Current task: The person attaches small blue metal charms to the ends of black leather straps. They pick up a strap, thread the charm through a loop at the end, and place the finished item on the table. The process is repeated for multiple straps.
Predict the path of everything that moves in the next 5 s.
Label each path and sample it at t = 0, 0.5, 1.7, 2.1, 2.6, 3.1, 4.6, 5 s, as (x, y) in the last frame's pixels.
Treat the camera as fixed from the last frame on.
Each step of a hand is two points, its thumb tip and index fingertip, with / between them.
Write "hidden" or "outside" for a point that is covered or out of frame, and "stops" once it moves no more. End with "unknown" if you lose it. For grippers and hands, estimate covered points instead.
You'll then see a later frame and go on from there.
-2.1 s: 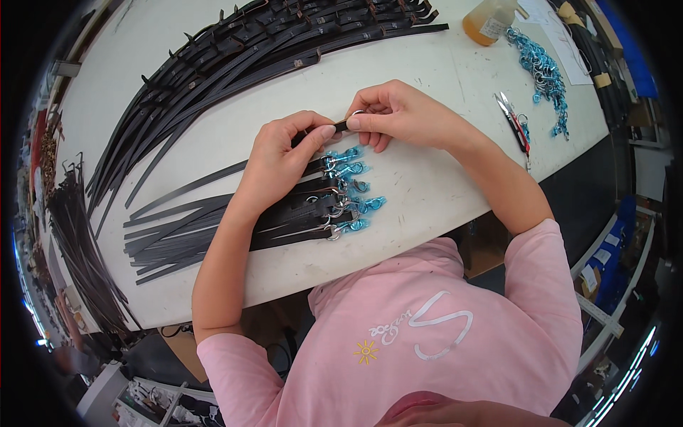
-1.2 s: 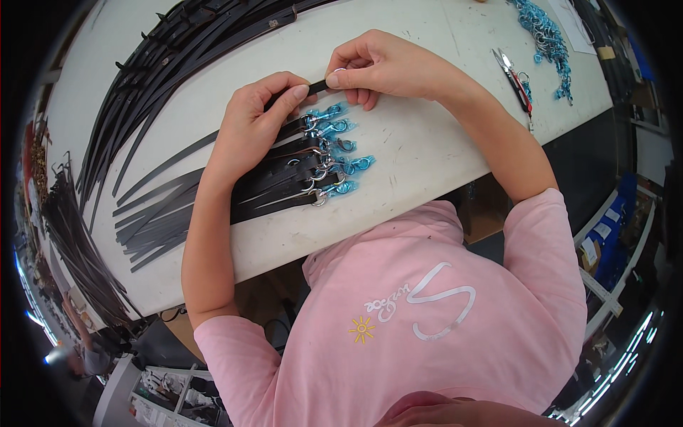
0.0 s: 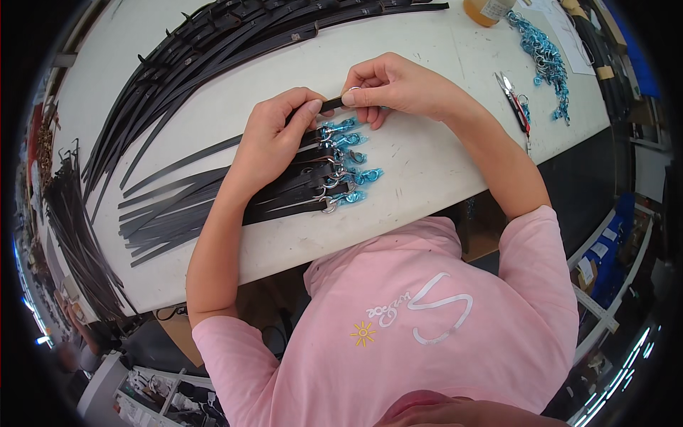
left hand: (318, 104)/(320, 112) (319, 103)/(321, 113) (318, 103)/(321, 111) (321, 105)/(323, 111) (332, 108)/(329, 113) stops

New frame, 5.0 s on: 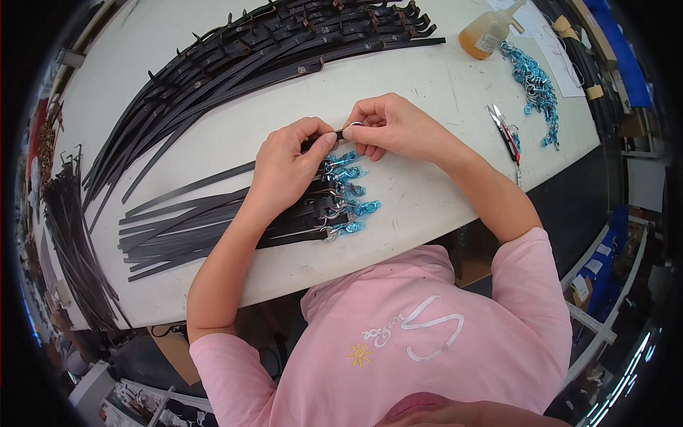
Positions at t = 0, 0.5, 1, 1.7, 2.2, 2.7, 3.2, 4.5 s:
left hand: (332, 139)/(330, 142) (330, 147)/(327, 140) (329, 145)/(324, 133) (337, 141)/(331, 141) (328, 137)/(329, 140) (324, 143)/(322, 139) (324, 148)/(322, 137) (307, 152)/(306, 139)

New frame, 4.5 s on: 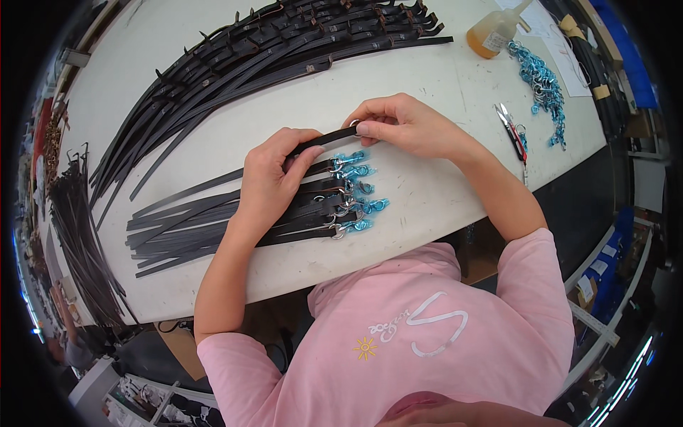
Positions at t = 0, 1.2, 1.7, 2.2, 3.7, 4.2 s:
black leather strap: (213, 107) (213, 107) (213, 107) (213, 106) (238, 192) (241, 189)
left hand: (317, 150)/(316, 138) (209, 176)/(205, 179) (209, 164)/(207, 163) (285, 81)/(292, 70) (302, 142)/(307, 157) (305, 140)/(310, 159)

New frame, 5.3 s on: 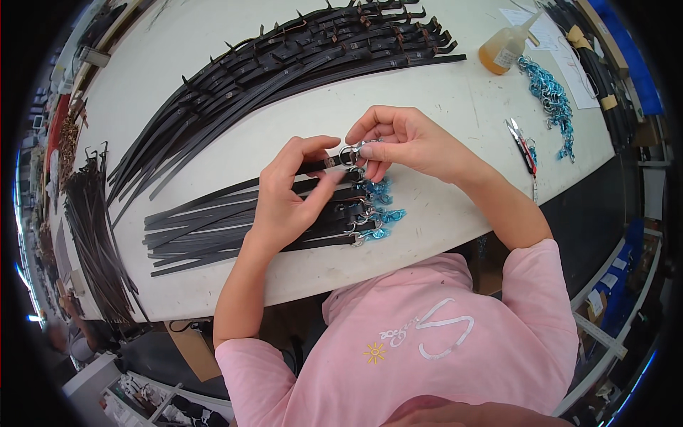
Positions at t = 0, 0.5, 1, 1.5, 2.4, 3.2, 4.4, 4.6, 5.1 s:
blue metal clasp: (361, 151) (353, 157) (354, 164) (359, 162) (369, 155) (372, 146) stops
left hand: (337, 171)/(337, 146) (341, 176)/(337, 148) (350, 181)/(347, 152) (347, 177)/(346, 148) (353, 174)/(349, 147) (341, 166)/(340, 152) stops
right hand: (361, 150)/(352, 143) (360, 144)/(355, 144) (359, 151)/(347, 151) (362, 147)/(355, 146) (361, 162)/(357, 166) stops

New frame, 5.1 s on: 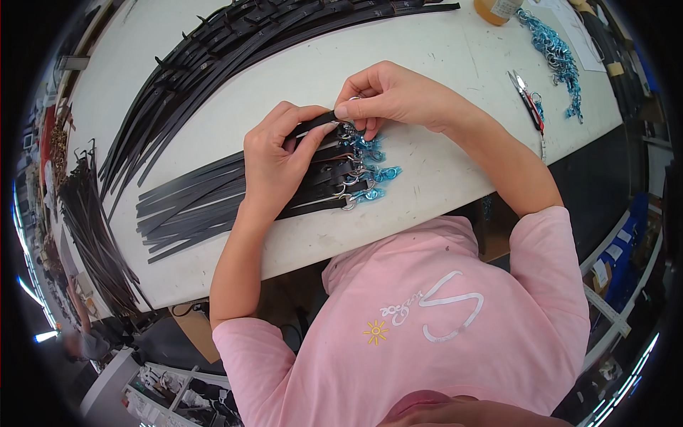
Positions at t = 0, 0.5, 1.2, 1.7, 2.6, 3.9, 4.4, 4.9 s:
black leather strap: (238, 157) (239, 154) (233, 151) (239, 138) (243, 132) stops
blue metal clasp: (355, 100) (359, 103) (359, 99) (364, 84) (360, 79) (362, 79) stops
left hand: (327, 127)/(322, 114) (329, 127)/(325, 112) (324, 123)/(321, 112) (330, 108)/(325, 97) (332, 94)/(333, 96) (327, 95)/(332, 97) (334, 91)/(335, 95) (335, 94)/(333, 93)
right hand: (336, 114)/(343, 120) (335, 116)/(341, 121) (342, 113)/(339, 112) (346, 98)/(346, 99) (348, 89)/(351, 91) stops

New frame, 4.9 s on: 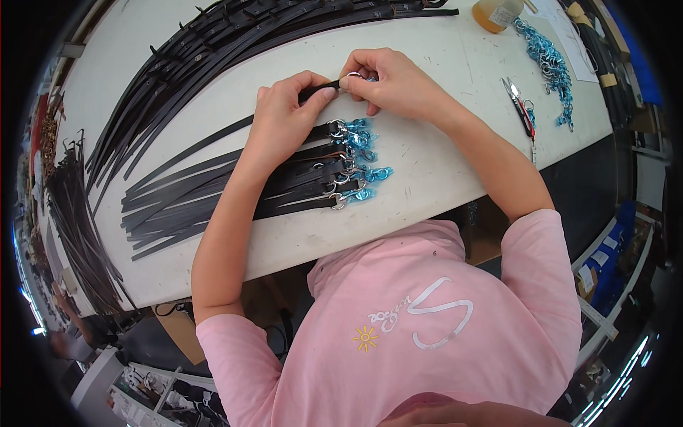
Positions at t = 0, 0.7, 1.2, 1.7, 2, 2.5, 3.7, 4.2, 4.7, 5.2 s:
left hand: (328, 93)/(326, 92) (325, 82)/(330, 85) (327, 83)/(324, 82) (325, 88)/(324, 83) (321, 76)/(317, 77) (324, 101)/(317, 85) (322, 98)/(320, 85) (330, 94)/(324, 88) (328, 86)/(324, 91) (312, 93)/(316, 101)

